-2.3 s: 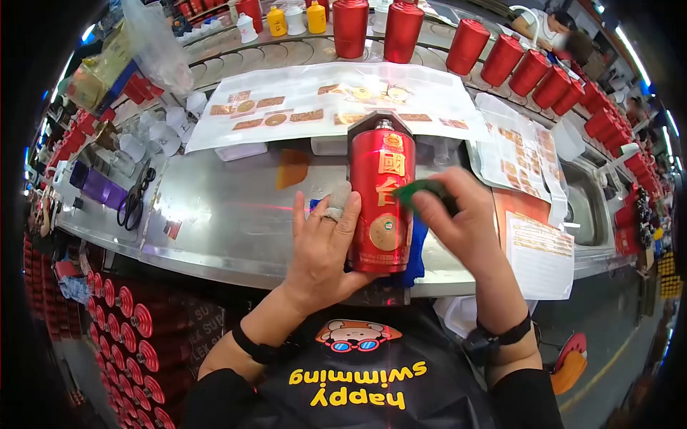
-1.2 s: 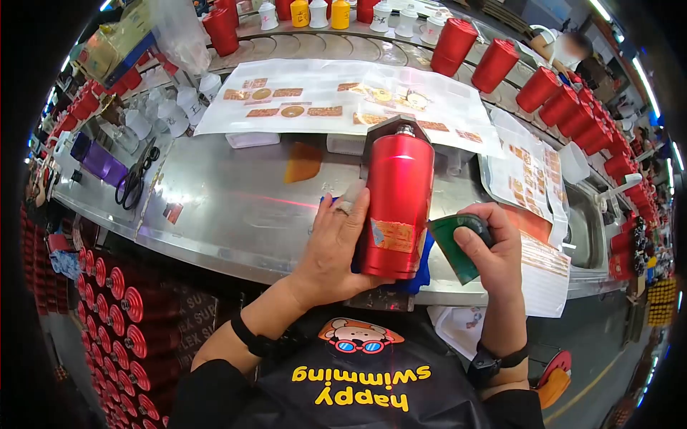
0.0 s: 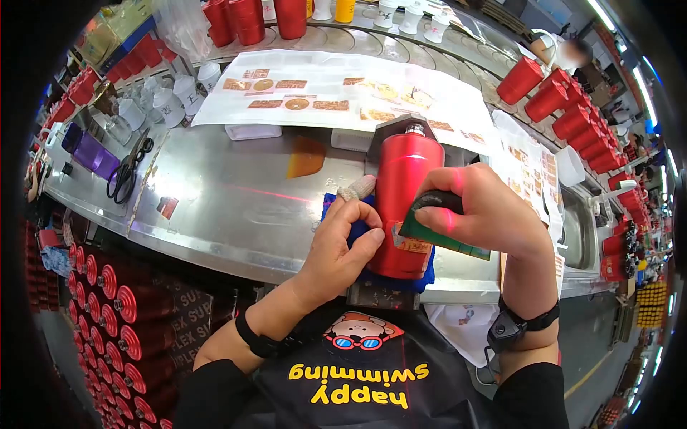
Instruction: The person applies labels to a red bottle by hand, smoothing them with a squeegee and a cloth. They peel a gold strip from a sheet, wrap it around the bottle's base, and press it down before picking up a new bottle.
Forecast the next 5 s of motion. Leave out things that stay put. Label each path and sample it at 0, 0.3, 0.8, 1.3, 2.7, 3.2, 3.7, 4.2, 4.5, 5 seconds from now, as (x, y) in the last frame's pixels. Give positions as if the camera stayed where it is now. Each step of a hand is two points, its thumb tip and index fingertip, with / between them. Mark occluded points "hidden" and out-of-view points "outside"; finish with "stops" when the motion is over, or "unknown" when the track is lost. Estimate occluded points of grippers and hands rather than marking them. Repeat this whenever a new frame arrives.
gold label strip: (410, 240) (410, 240) (410, 240) (420, 244) (438, 240) (427, 239) (424, 238) (420, 238) (419, 238) (411, 238)
left hand: (378, 235)/(374, 225) (380, 224)/(376, 223) (376, 223)/(377, 232) (383, 226)/(377, 228) (390, 230)/(381, 229) (393, 230)/(375, 232) (391, 237)/(375, 239) (392, 226)/(379, 230) (392, 226)/(377, 228) (387, 234)/(368, 228)
right hand: (423, 217)/(424, 207) (428, 223)/(427, 210) (424, 221)/(420, 208) (432, 221)/(433, 210) (419, 244)/(445, 193) (417, 239)/(444, 191) (412, 252)/(444, 191) (418, 245)/(442, 191) unknown

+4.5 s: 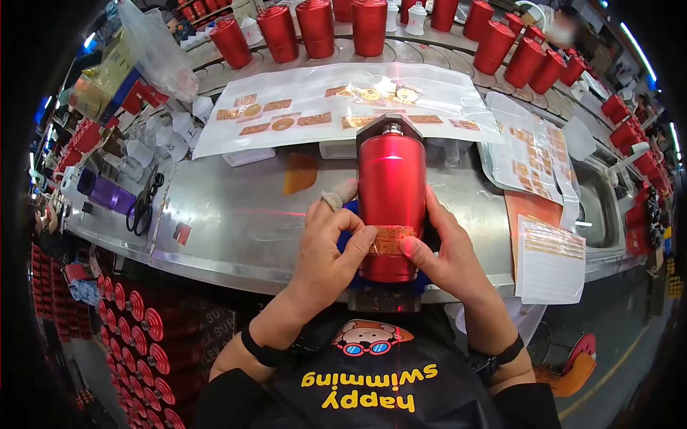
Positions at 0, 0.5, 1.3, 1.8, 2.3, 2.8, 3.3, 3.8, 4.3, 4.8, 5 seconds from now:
green squeegee: hidden hidden (450, 223) (413, 219) (429, 245) (443, 248) (443, 247) (448, 243) stops
left hand: (371, 231)/(359, 233) (369, 239)/(354, 235) (386, 277)/(350, 210) (393, 280)/(343, 204) (383, 284)/(392, 249) (369, 277)/(348, 231) (391, 270)/(417, 237) (351, 253)/(339, 192) (345, 225)/(347, 188) (339, 214)/(345, 188) (340, 209)/(349, 183)

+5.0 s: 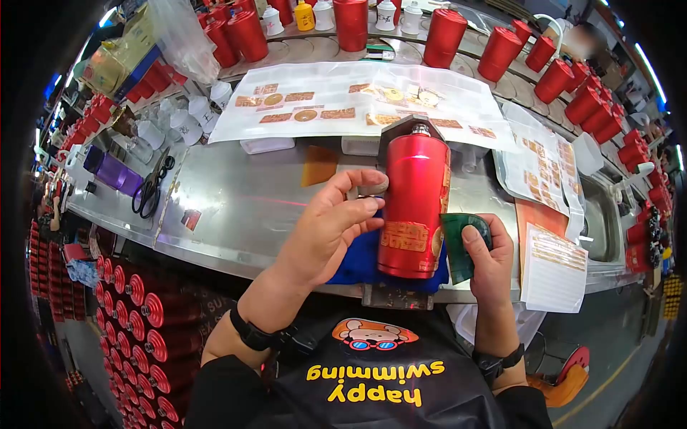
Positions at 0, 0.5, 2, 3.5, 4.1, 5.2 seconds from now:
left hand: (372, 202)/(379, 178) (370, 203)/(380, 177) (343, 256)/(346, 219) (340, 255)/(338, 219) (339, 258)/(341, 218) (342, 276)/(363, 240)

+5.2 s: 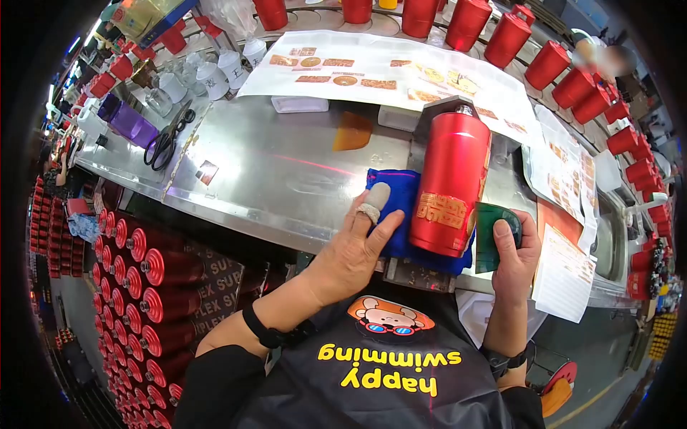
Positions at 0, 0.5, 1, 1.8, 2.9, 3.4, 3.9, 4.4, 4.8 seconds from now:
green squeegee: (497, 233) (500, 226) (444, 230) (476, 229) hidden hidden hidden hidden hidden
left hand: (367, 246)/(396, 211) (365, 228)/(370, 176) (370, 233)/(380, 161) (371, 233)/(382, 176) (433, 200)/(439, 145) (431, 198)/(442, 152) (421, 194)/(433, 154) (414, 200)/(415, 153) (427, 217)/(418, 160)
right hand: (501, 223)/(500, 215) (500, 226)/(507, 200) (433, 259)/(416, 245) (444, 258)/(453, 257) (445, 258)/(481, 192) stops

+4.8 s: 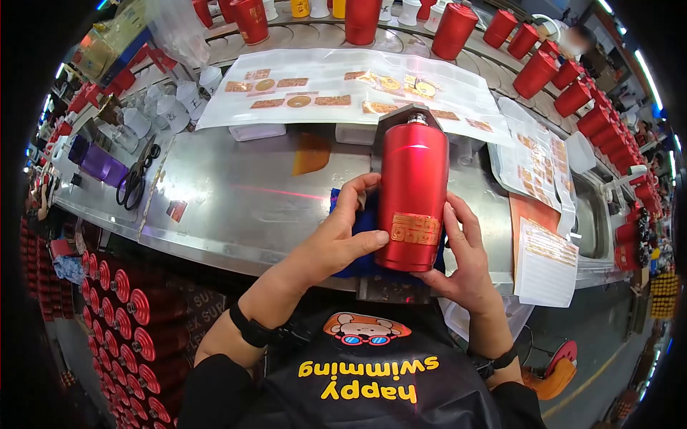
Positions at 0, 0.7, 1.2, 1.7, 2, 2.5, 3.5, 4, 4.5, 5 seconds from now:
red bottle with gold lettering: (412, 195) (413, 195) (412, 195) (412, 196) (415, 196) (415, 196) (419, 233) (537, 270) (612, 218) (589, 230)
gold label strip: (414, 228) (414, 228) (393, 227) (395, 225) (390, 224) (369, 280) stops
left hand: (388, 237)/(375, 177) (402, 245)/(376, 229) (367, 232)/(362, 223) (370, 228)/(365, 223) (372, 224)/(367, 220) (395, 245)/(408, 204) (416, 178)/(441, 195) (560, 291)/(547, 206) (518, 186)/(469, 88) (339, 191)/(322, 138)
right hand: (416, 267)/(444, 201) (414, 269)/(444, 203) (414, 274)/(426, 211) (413, 274)/(426, 213) (427, 271)/(453, 208) (465, 234)/(471, 197) (506, 198)/(504, 156) (582, 232)/(576, 229) (639, 208)/(638, 216) (597, 215)/(600, 218)

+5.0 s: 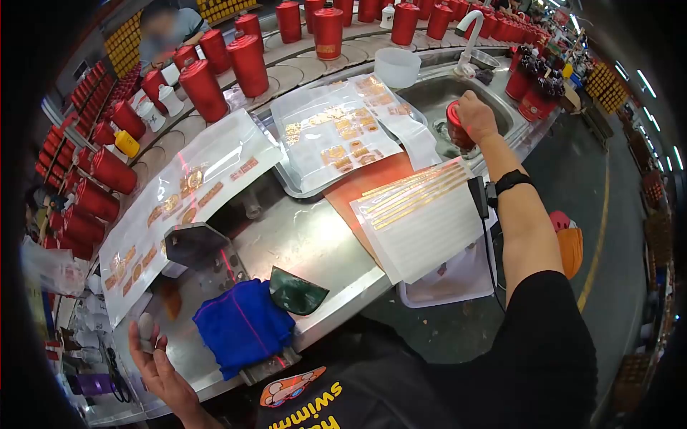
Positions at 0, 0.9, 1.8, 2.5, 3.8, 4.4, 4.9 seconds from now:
red bottle with gold lettering: (460, 127) (233, 282) (209, 299) (193, 311) stops
green squeegee: (296, 292) (296, 292) (296, 292) (296, 292) (270, 281) hidden hidden
gold label strip: (279, 349) (279, 349) (279, 349) (263, 312) (253, 311) stops
left hand: (153, 350)/(132, 322) (238, 356)/(183, 331) (245, 346)/(184, 317) (244, 355)/(202, 340) (191, 348)/(196, 349) (193, 345)/(196, 346) (185, 352)/(187, 352)
right hand: (455, 106)/(461, 106) (169, 207)/(176, 208) (209, 255)/(216, 253) (231, 351)/(224, 346) (246, 292)/(229, 262) (219, 311)/(219, 270) (215, 318)/(220, 270)

